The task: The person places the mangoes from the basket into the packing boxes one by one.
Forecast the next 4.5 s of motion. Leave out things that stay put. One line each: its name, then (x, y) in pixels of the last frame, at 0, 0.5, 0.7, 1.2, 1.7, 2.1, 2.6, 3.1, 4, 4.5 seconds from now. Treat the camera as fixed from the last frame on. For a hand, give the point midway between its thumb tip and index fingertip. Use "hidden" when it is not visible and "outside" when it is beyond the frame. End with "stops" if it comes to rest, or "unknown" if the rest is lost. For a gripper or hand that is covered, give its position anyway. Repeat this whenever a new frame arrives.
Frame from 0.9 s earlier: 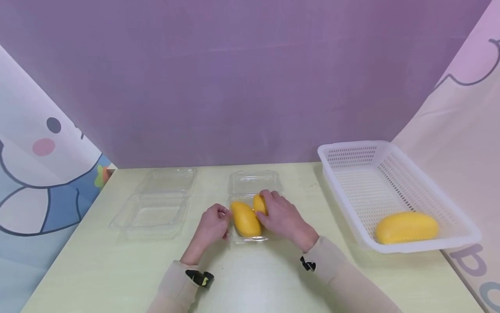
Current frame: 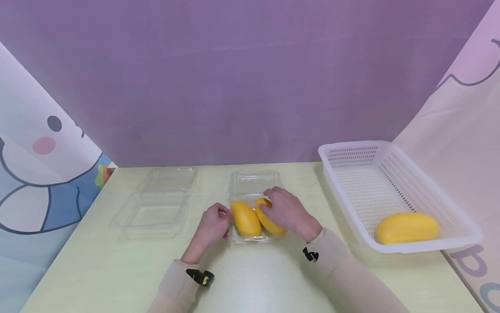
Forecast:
right hand: (260, 201) (272, 186) (276, 183) (280, 186) (280, 188) (280, 186) (281, 180) (283, 171) (286, 159) (287, 164)

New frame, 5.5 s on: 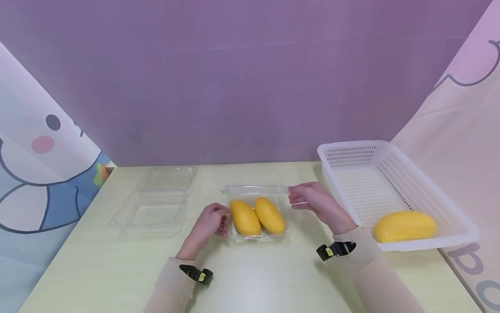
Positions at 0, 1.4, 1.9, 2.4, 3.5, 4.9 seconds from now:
right hand: (288, 192) (286, 213) (285, 213) (286, 218) (288, 235) (288, 229)

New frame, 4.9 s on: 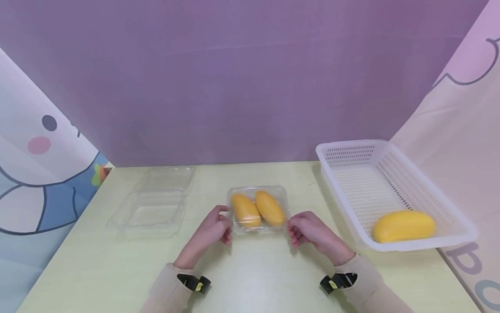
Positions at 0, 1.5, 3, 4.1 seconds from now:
small yellow mango: (270, 209) (276, 200) (283, 189) (285, 183)
small yellow mango: (245, 211) (253, 204) (262, 193) (264, 187)
clear plastic clamshell box: (258, 210) (265, 203) (273, 192) (275, 186)
left hand: (229, 217) (239, 213) (190, 198) (148, 195)
right hand: (286, 229) (262, 204) (265, 196) (268, 188)

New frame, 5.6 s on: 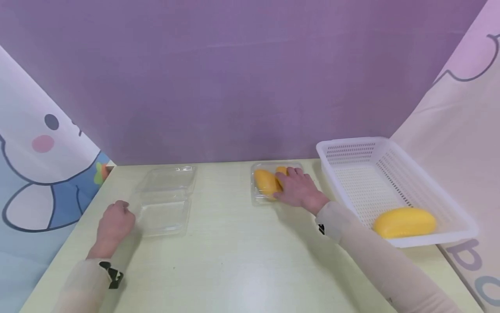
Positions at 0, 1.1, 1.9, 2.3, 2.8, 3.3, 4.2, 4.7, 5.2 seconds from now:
clear plastic clamshell box: (163, 202) (177, 202) (189, 201) (193, 200) (197, 201) (200, 201) (202, 201) (204, 202) (206, 203)
large yellow mango: (405, 223) (405, 223) (405, 223) (405, 223) (405, 223) (402, 223) (400, 217) (392, 209) (383, 201)
left hand: (123, 208) (141, 207) (155, 206) (159, 206) (164, 206) (167, 207) (169, 208) (171, 207) (173, 209)
right hand: (274, 185) (294, 188) (332, 192) (354, 197) (377, 205) (391, 219) (386, 219) (379, 209) (371, 202)

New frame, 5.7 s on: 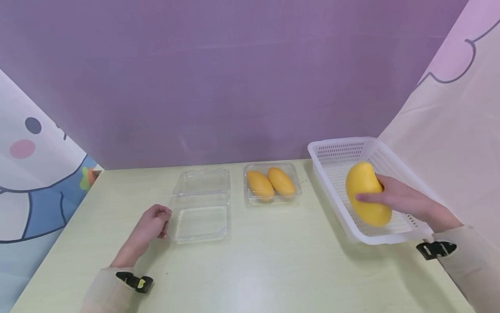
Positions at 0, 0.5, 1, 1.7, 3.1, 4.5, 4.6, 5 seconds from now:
clear plastic clamshell box: (202, 206) (204, 206) (205, 207) (207, 208) (211, 209) stops
large yellow mango: (368, 195) (362, 191) (346, 193) (310, 195) (254, 193) (219, 206) (218, 208) (214, 215)
left hand: (168, 213) (170, 214) (172, 214) (175, 216) (180, 217) stops
right hand: (359, 194) (354, 191) (338, 194) (299, 194) (243, 193) (210, 209) (209, 211) (205, 217)

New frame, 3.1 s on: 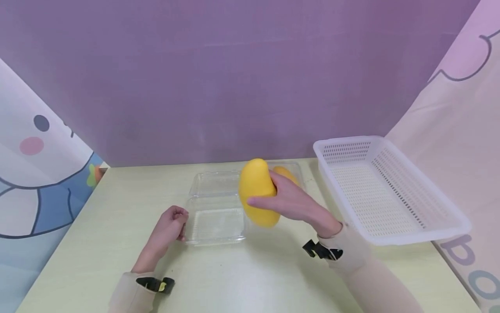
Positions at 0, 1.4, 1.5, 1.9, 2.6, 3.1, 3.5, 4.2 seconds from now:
large yellow mango: (259, 193) (224, 205) (223, 207) (218, 214) (215, 220) (217, 217) (213, 216) (209, 216)
right hand: (248, 193) (214, 208) (214, 210) (209, 216) (206, 218) (211, 209) (213, 204) (226, 191)

